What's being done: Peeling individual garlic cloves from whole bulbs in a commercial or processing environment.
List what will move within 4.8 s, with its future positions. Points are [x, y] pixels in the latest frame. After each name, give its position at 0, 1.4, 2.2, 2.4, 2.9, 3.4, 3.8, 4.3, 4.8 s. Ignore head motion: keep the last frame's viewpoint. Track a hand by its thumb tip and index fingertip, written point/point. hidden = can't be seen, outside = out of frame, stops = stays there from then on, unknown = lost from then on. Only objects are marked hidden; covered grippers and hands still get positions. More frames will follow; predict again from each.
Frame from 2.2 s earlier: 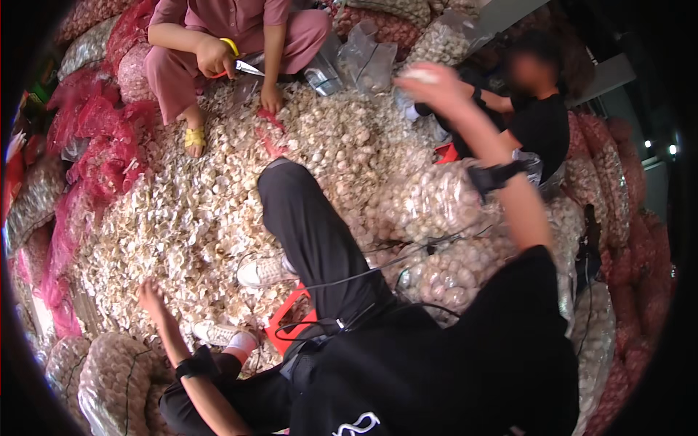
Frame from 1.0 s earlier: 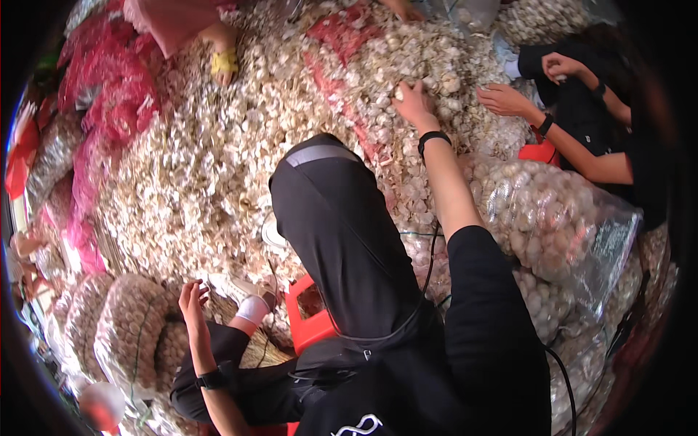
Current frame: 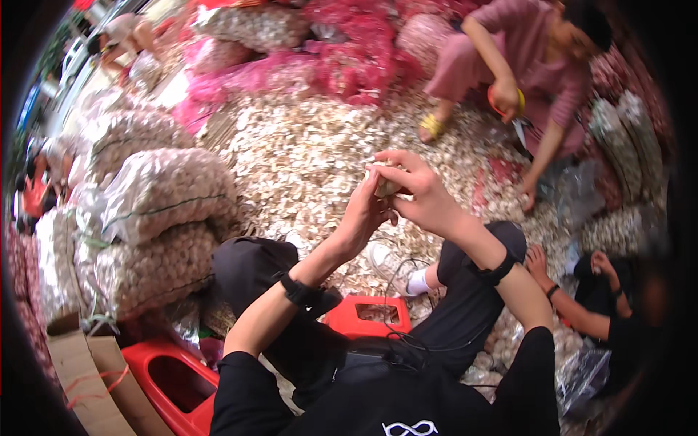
white garlic bulb: [385, 181] [338, 167] [343, 177] [345, 175] [335, 163] [333, 163] [325, 165] [324, 173] [327, 164]
left hand: [368, 171]/[393, 172] [331, 156]/[343, 158] [325, 164]/[339, 163] [331, 163]/[342, 166] [320, 158]/[329, 155] [325, 163]/[323, 160] [320, 162]/[320, 162] [312, 159]/[319, 163] [326, 166]/[325, 179]
right hand: [389, 195]/[381, 163] [350, 157]/[346, 150] [352, 154]/[343, 178] [352, 151]/[346, 172] [337, 160]/[328, 162] [341, 145]/[330, 158] [330, 148]/[321, 156] [320, 179]/[317, 162] [333, 164]/[330, 154]

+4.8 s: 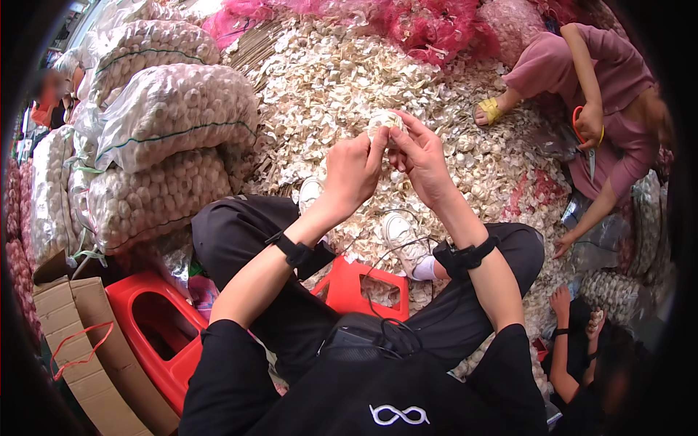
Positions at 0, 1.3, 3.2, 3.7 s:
left hand: [384, 130]/[376, 142] [392, 149]/[381, 114] [380, 112]/[396, 128] [390, 118]/[406, 138]
right hand: [394, 131]/[390, 115] [399, 134]/[397, 123] [396, 141]/[408, 151] [395, 137]/[403, 144]

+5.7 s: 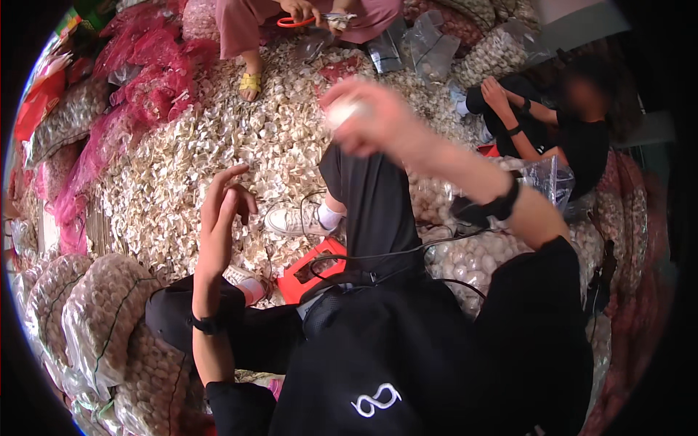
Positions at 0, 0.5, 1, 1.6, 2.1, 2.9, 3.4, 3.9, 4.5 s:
white garlic bulb: [348, 114] [549, 184] hidden hidden hidden hidden hidden hidden hidden
white garlic bulb: hidden hidden hidden [395, 150] [407, 150] [419, 146] hidden hidden hidden
white garlic bulb: hidden hidden hidden hidden hidden hidden hidden [374, 129] [388, 120]
left hand: [230, 190]/[245, 170] [220, 198]/[231, 198] [209, 226]/[213, 224] [215, 265]/[221, 265] [237, 267]/[241, 268] [232, 230]/[237, 231] [234, 241]/[239, 243] [242, 247]/[245, 250] [247, 238]/[251, 242]
right hand: [342, 127]/[333, 104] [555, 172]/[551, 182] [417, 112]/[416, 114] [398, 150]/[400, 142] [410, 140]/[404, 147] [426, 140]/[423, 143] [385, 147]/[390, 146] [371, 131]/[380, 123] [392, 106]/[379, 109]

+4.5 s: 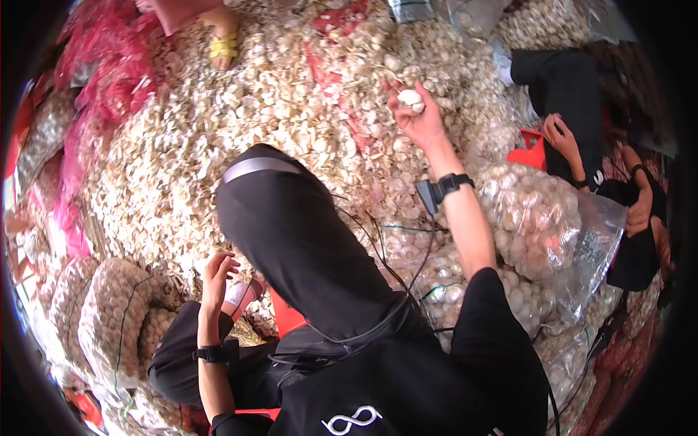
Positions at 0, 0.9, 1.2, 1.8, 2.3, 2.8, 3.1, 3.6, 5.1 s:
white garlic bulb: [410, 101] [134, 243] [128, 246] [126, 243] [126, 228] [121, 241] [127, 236] [128, 245] [123, 244]
left hand: [227, 256]/[234, 256] [114, 247]/[125, 218] [110, 250]/[117, 227] [110, 244]/[108, 224] [117, 235]/[126, 219] [105, 248]/[123, 228] [106, 242]/[125, 225] [141, 245]/[138, 234] [128, 251]/[119, 233]
right hand: [417, 82]/[397, 84] [119, 236]/[121, 233] [121, 243]/[122, 234] [115, 243]/[112, 231] [111, 219]/[114, 209] [104, 230]/[110, 233] [115, 212]/[121, 216] [119, 242]/[122, 239] [121, 242]/[115, 228]

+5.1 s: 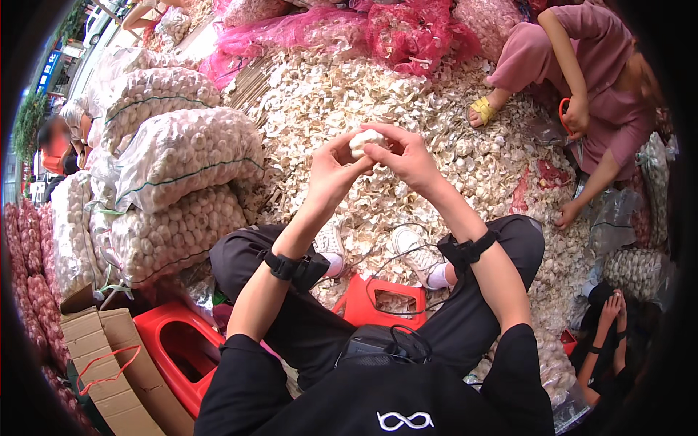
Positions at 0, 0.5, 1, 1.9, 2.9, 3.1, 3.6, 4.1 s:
left hand: [374, 156]/[370, 134] [382, 165]/[377, 140] [370, 155]/[358, 133] [385, 165]/[379, 143] [374, 164]/[369, 140] [378, 161]/[367, 137] [368, 160]/[360, 144] [377, 161]/[363, 144]
right hand: [373, 144]/[368, 126] [388, 129]/[380, 132] [383, 144]/[382, 137] [390, 132]/[382, 136] [394, 146]/[402, 146] [394, 142]/[399, 145] [384, 145]/[384, 140] [393, 138]/[393, 139]

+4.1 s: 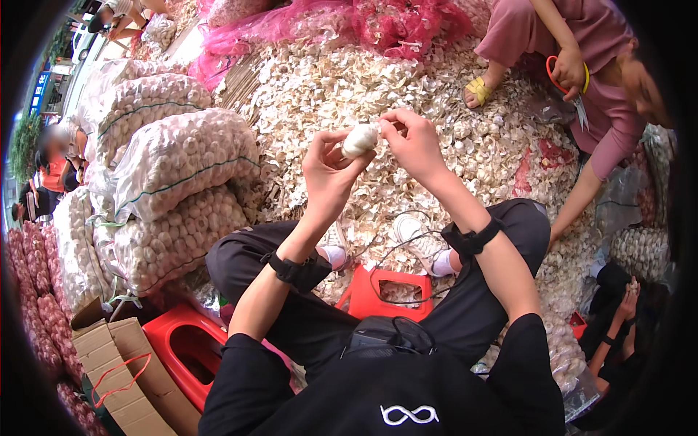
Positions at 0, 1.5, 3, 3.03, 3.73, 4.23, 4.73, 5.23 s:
white garlic bulb: [360, 141] [350, 140] [349, 142] [350, 142] [340, 135] [340, 136] [339, 142] [336, 143]
left hand: [367, 151]/[351, 135] [353, 151]/[342, 137] [359, 154]/[348, 131] [359, 153]/[348, 131] [335, 143]/[335, 133] [329, 138]/[338, 136] [335, 141]/[337, 139] [339, 141]/[335, 139]
right hand: [383, 126]/[383, 126] [370, 140]/[368, 151] [362, 130]/[360, 126] [363, 130]/[360, 125] [359, 118]/[348, 121] [360, 125]/[361, 121] [354, 143]/[350, 129] [362, 138]/[364, 135]

